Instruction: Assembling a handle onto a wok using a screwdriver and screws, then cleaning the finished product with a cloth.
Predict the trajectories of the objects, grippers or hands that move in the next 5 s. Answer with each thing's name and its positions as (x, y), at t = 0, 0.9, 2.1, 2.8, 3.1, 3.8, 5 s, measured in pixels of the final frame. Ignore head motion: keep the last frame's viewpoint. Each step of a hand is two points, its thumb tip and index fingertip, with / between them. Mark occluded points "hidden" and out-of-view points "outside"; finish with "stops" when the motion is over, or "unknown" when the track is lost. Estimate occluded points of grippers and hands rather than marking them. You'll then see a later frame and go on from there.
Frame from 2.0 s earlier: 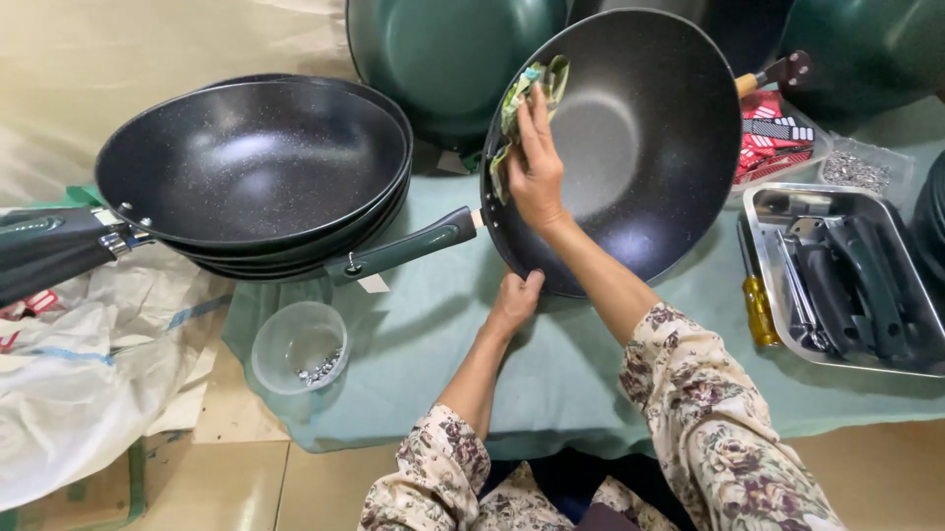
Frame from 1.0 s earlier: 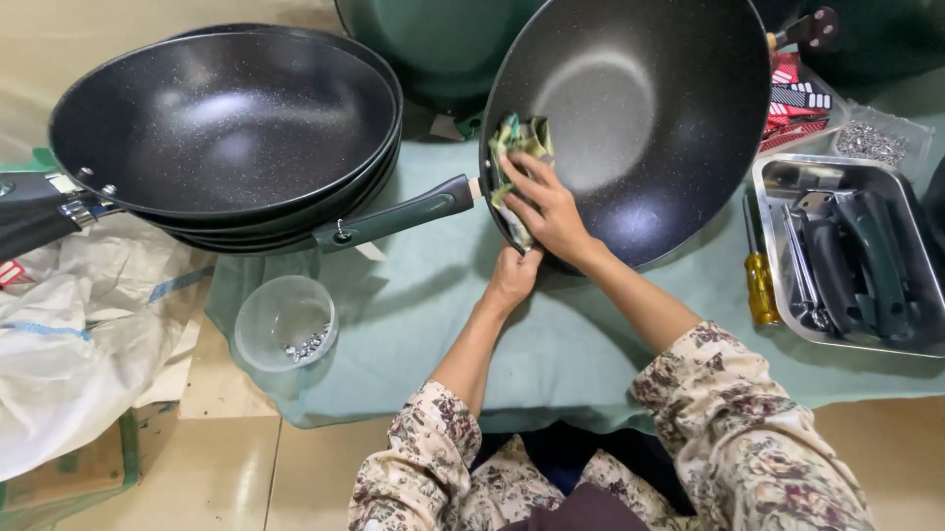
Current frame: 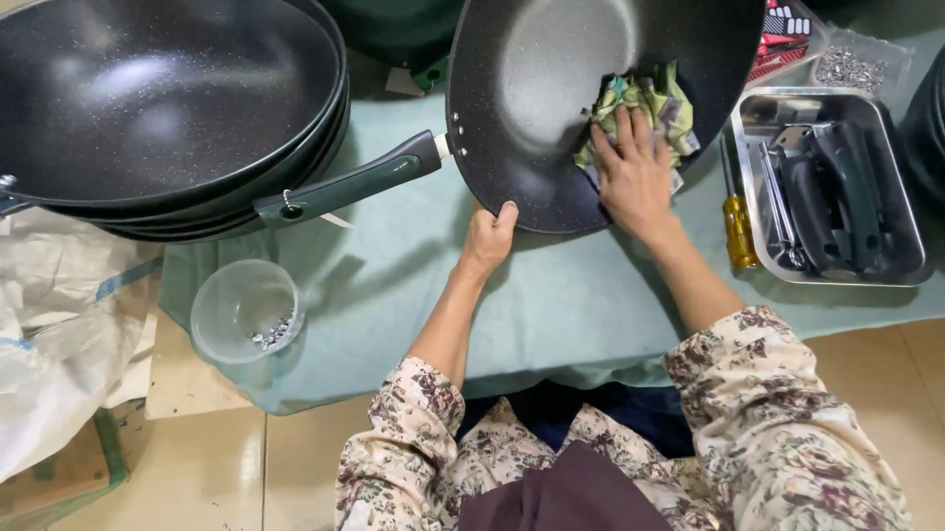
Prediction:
green plaid cloth: (638, 121) (531, 48) (647, 74) (658, 59) (533, 62) (543, 22) (660, 78)
left hand: (514, 211)/(509, 237) (505, 207)/(493, 229) (496, 203)/(488, 191) (509, 211)/(485, 236) (509, 210)/(492, 229) (509, 210)/(500, 234) (513, 204)/(507, 231)
right hand: (595, 156)/(590, 128) (481, 99)/(487, 46) (617, 124)/(605, 76) (630, 108)/(614, 66) (514, 134)/(486, 77) (509, 84)/(501, 22) (617, 123)/(619, 80)

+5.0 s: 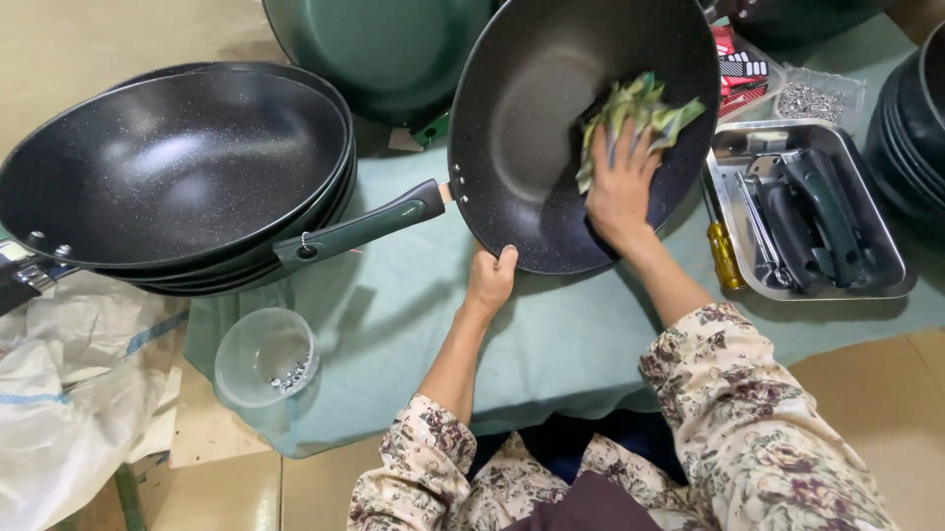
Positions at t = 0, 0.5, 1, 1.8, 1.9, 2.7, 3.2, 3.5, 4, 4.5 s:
green plaid cloth: (635, 122) (604, 129) (504, 170) (296, 227) (344, 209) (409, 169) (503, 132) (599, 190) (554, 225) (624, 223)
left hand: (510, 242)/(506, 268) (509, 238)/(504, 255) (507, 241)/(504, 264) (517, 227)/(519, 247) (519, 224)/(523, 243) (511, 236)/(509, 219) (512, 231)/(512, 250) (508, 241)/(504, 264) (504, 247)/(502, 268) (503, 236)/(499, 259)
right hand: (600, 164)/(597, 126) (593, 176)/(572, 151) (510, 221)/(482, 198) (353, 257)/(316, 270) (396, 236)/(362, 248) (461, 224)/(432, 214) (479, 176)/(470, 143) (583, 233)/(576, 216) (538, 266)/(526, 243) (597, 268)/(593, 249)

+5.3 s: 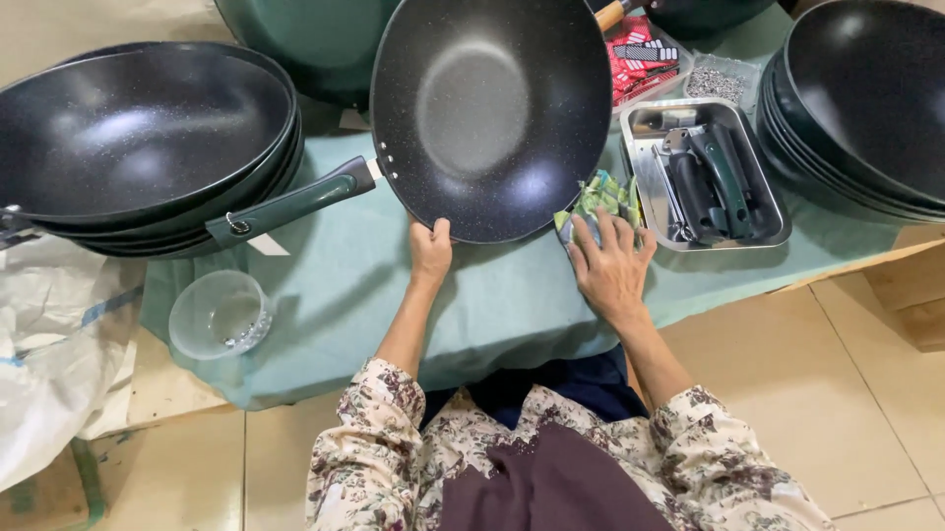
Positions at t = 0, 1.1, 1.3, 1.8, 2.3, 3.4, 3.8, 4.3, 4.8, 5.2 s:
black wok with dark green handle: (489, 106) (267, 77) (209, 77) (185, 101) (171, 111) (142, 127) stops
green wok without handle: (880, 100) (880, 100) (880, 100) (880, 100) (880, 100) (880, 100) outside outside outside outside
left hand: (442, 223)/(439, 233) (204, 202)/(188, 179) (108, 188)/(60, 152) (59, 180)/(91, 180) (56, 181)/(38, 179) (576, 168)/(588, 146) (742, 163)/(756, 151) (875, 106)/(848, 114) (863, 94)/(791, 89) (671, 135)/(635, 112)
right hand: (569, 238)/(575, 218) (388, 151)/(389, 99) (329, 143)/(319, 87) (282, 150)/(265, 87) (296, 162)/(269, 108) (675, 137)/(673, 121) (861, 155)/(862, 149) (877, 141)/(892, 159) (882, 129)/(860, 149) (754, 131)/(748, 141)

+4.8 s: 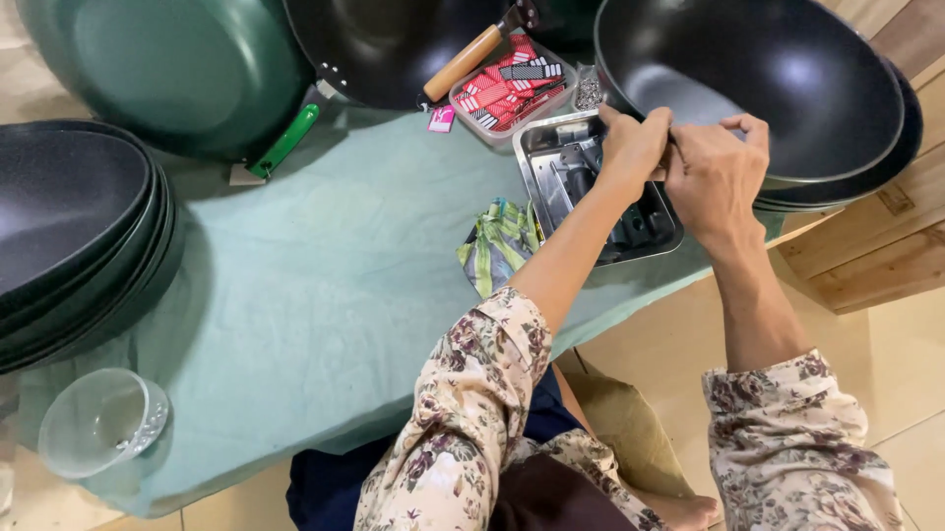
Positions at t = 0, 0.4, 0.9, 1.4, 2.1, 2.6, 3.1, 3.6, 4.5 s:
green wok without handle: (749, 81) (571, 102) (410, 204) (396, 216) (431, 216) (355, 255) (314, 251) (291, 222) (314, 237)
left hand: (661, 116)/(617, 110) (516, 166)/(490, 143) (401, 281)/(390, 268) (384, 296)/(377, 283) (409, 331)/(382, 299) (420, 326)/(415, 324) (348, 302)/(358, 313) (261, 276)/(290, 266) (252, 260)/(294, 251)
right hand: (690, 142)/(677, 161) (576, 160)/(576, 167) (546, 180)/(552, 147) (542, 191)/(544, 171) (577, 188)/(571, 167) (550, 126)/(542, 146) (490, 181)/(495, 146) (492, 206)/(496, 183) (457, 239)/(460, 213)

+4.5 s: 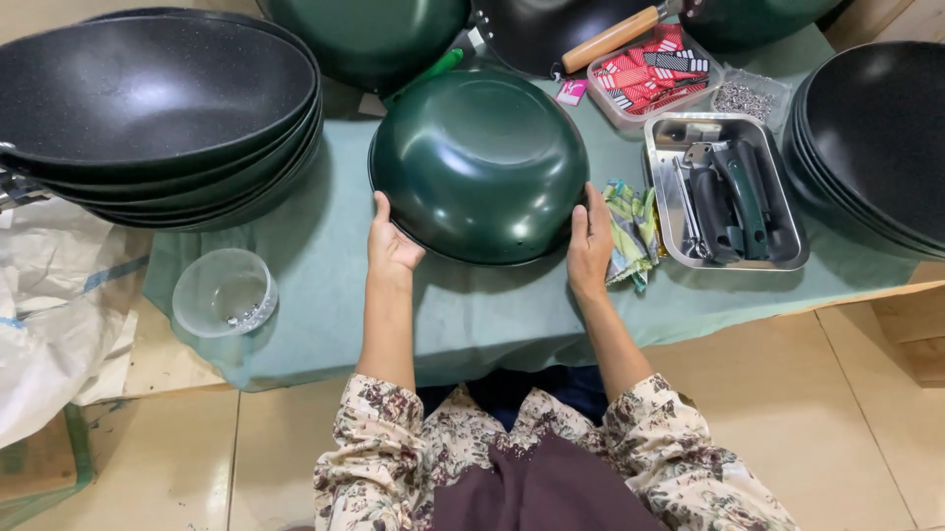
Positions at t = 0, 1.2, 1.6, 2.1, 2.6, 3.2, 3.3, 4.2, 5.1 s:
green plaid cloth: (631, 233) (631, 233) (631, 233) (609, 223) (612, 233) (525, 272) (516, 274) (505, 272) (513, 283)
green wok without handle: (480, 165) (488, 160) (493, 158) (486, 156) (493, 145) (491, 142) (489, 144) (486, 156) (495, 163)
left hand: (378, 184)/(413, 185) (376, 192)/(391, 191) (409, 203)/(410, 200) (470, 239)/(463, 255) (463, 221)/(462, 243) (466, 222)/(464, 245) (465, 227)/(464, 246) (468, 246)/(467, 254) (507, 271)/(500, 248)
right hand: (580, 207)/(588, 183) (572, 218)/(556, 216) (572, 223)/(552, 219) (577, 239)/(583, 223) (609, 249)/(610, 233) (557, 270)/(548, 257) (546, 277)/(535, 267) (500, 276)/(508, 253) (551, 267)/(550, 252)

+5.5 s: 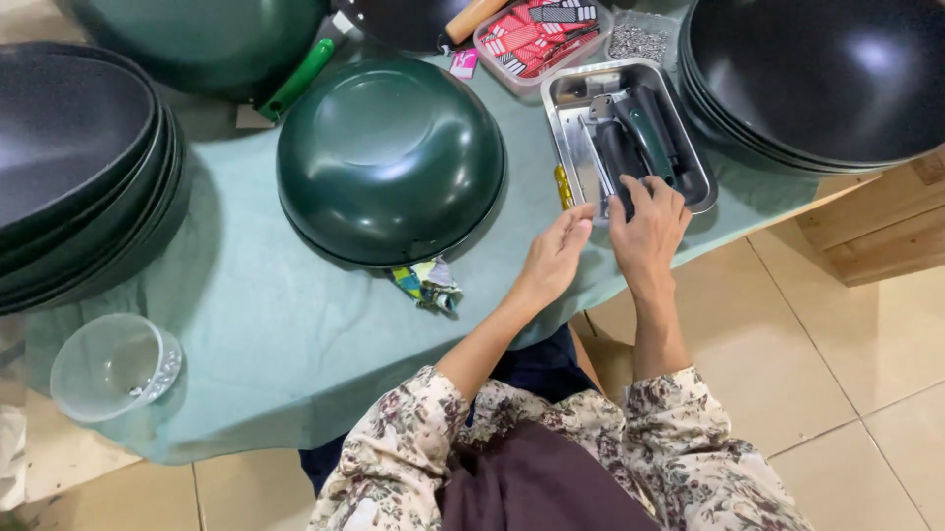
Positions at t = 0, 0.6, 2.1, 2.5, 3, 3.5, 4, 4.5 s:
black handle with metal bracket: (617, 152) (588, 150) (371, 126) (373, 123) (359, 127) (365, 139) stops
clear round plastic cup of screws: (117, 367) (117, 367) (117, 367) (117, 367) (117, 367) (117, 367) (145, 353) (266, 275)
left hand: (588, 221)/(595, 204) (586, 190)/(584, 179) (385, 168)/(381, 151) (384, 173)/(387, 158) (360, 185)/(363, 167) (122, 363)/(104, 341) (160, 397)/(99, 394) (266, 323)/(210, 308)
right hand: (613, 199)/(625, 180) (594, 197)/(595, 174) (387, 180)/(378, 159) (387, 184)/(384, 166) (355, 195)/(350, 179) (185, 337)/(143, 337) (206, 364)/(189, 369) (285, 298)/(262, 283)

